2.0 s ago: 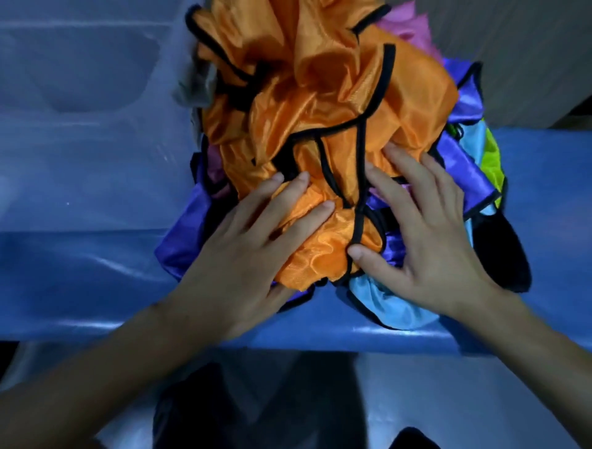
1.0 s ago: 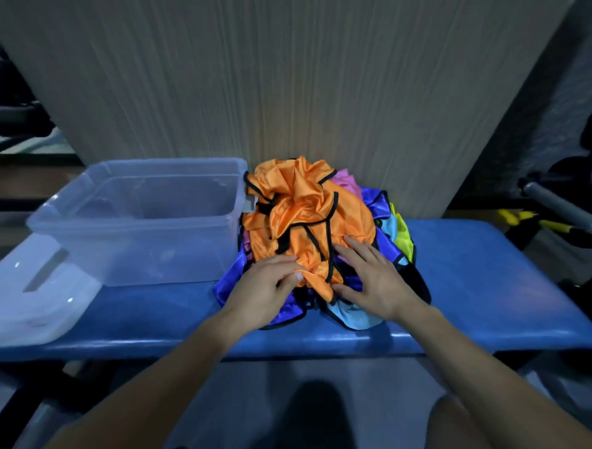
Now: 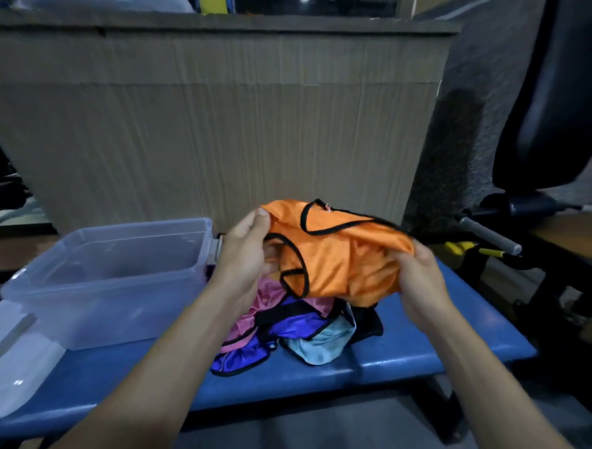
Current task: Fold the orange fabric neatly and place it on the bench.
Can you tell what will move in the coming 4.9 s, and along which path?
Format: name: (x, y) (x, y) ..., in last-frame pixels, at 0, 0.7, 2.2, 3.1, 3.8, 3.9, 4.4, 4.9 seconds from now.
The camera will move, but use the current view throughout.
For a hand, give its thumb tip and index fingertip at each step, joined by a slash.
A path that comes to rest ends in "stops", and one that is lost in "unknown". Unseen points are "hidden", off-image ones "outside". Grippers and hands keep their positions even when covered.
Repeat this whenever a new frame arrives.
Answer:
orange satin vest with black trim: (338, 252) (368, 316) (327, 293) (342, 203) (324, 223) (319, 224) (314, 230) (317, 237)
left hand: (266, 209)/(286, 216) (339, 253)/(316, 224) (299, 254)/(310, 274) (293, 17)/(284, 63) (307, 3)/(314, 16) (315, 28)/(312, 43) (360, 6)/(313, 71) (357, 21)/(350, 54)
right hand: (382, 250)/(374, 246) (397, 229)/(381, 243) (338, 357)/(357, 320) (428, 118)/(405, 112) (395, 41)/(378, 17) (386, 70)/(365, 24) (373, 38)/(361, 62) (359, 39)/(367, 81)

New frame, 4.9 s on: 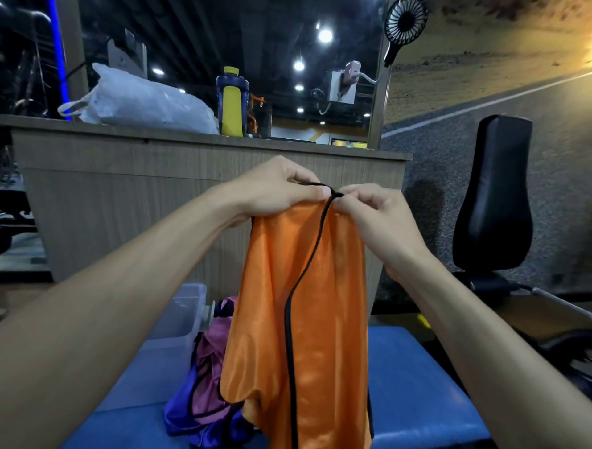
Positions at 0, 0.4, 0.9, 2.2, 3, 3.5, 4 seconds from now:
orange satin vest with black trim: (301, 319) (302, 320) (295, 355) (292, 387) (316, 379) (294, 384) (298, 377)
left hand: (333, 189)/(329, 204) (299, 195)/(310, 204) (328, 221)/(300, 241) (317, 269)/(291, 281) (245, 307)/(222, 321) (245, 288)/(223, 305) (235, 265)/(210, 283)
right hand: (334, 199)/(339, 220) (337, 183)/(350, 206) (322, 222)/(319, 223) (337, 233)/(339, 250) (372, 236)/(386, 250) (391, 265)/(385, 259) (384, 263)/(386, 264)

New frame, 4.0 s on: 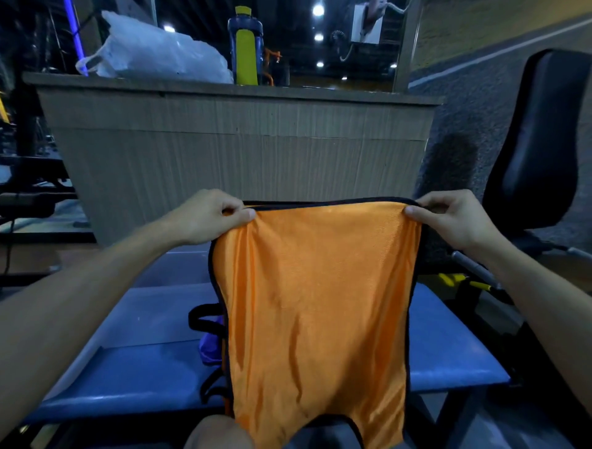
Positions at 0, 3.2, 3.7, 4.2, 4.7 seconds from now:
orange satin vest with black trim: (316, 315) (328, 321) (322, 329) (338, 311) (369, 296)
left hand: (255, 212)/(231, 229) (316, 207)/(308, 211) (319, 217)/(323, 218) (328, 180)/(342, 203) (322, 224)/(324, 196)
right hand: (405, 210)/(408, 212) (353, 213)/(356, 206) (328, 209)/(334, 205) (337, 204)/(348, 195) (388, 191)/(379, 180)

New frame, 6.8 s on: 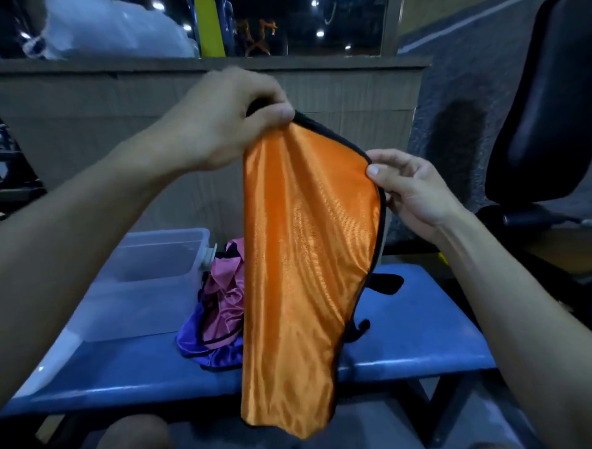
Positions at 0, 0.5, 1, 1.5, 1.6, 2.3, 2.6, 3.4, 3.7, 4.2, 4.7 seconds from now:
orange satin vest with black trim: (301, 273) (442, 262) (335, 299) (339, 299) (336, 298) (323, 298) (332, 293) (367, 293) (364, 295) (364, 299) (368, 304)
right hand: (368, 172)/(364, 157) (470, 122)/(465, 109) (280, 240)/(274, 237) (341, 252)/(343, 251) (385, 263)/(388, 263) (449, 290)/(453, 291) (447, 276)/(447, 284) (441, 261)/(441, 252) (440, 266)/(432, 265) (450, 255)/(428, 267) (443, 297)/(450, 269)

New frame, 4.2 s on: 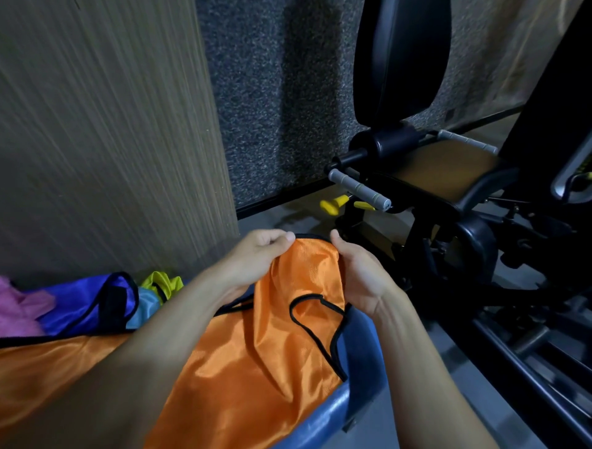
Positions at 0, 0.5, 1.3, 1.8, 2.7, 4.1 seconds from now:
orange satin vest with black trim: (199, 375) (210, 378) (171, 360) (134, 390) (184, 432) (191, 443)
left hand: (294, 234)/(300, 258) (302, 239)/(311, 249) (319, 280)/(309, 283) (317, 393)/(309, 349) (169, 362)/(138, 340) (104, 414)/(125, 396)
right hand: (329, 231)/(304, 254) (331, 303)/(333, 249) (344, 254)/(354, 278) (335, 266)/(342, 269) (216, 311)/(215, 302) (137, 360)/(156, 362)

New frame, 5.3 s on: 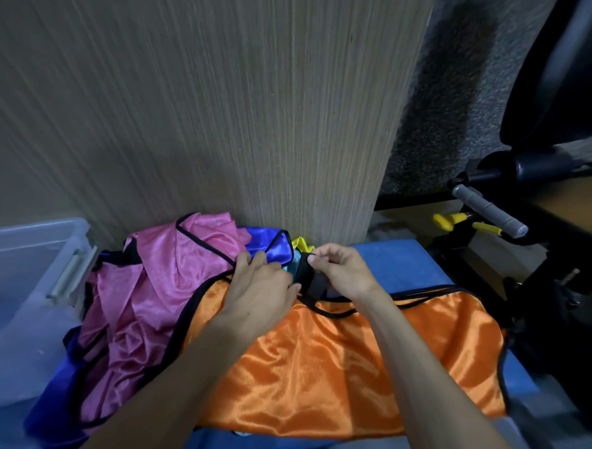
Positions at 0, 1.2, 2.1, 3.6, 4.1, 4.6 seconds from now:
orange satin vest with black trim: (328, 361) (331, 364) (330, 360) (299, 345) (310, 350) (360, 370)
left hand: (302, 279)/(283, 288) (308, 272)/(300, 253) (368, 311)/(361, 299) unknown
right hand: (308, 257)/(311, 262) (358, 296)/(362, 287) (379, 307)/(376, 287) (480, 291)/(491, 316) (508, 287)/(516, 291) (492, 233)/(498, 222)

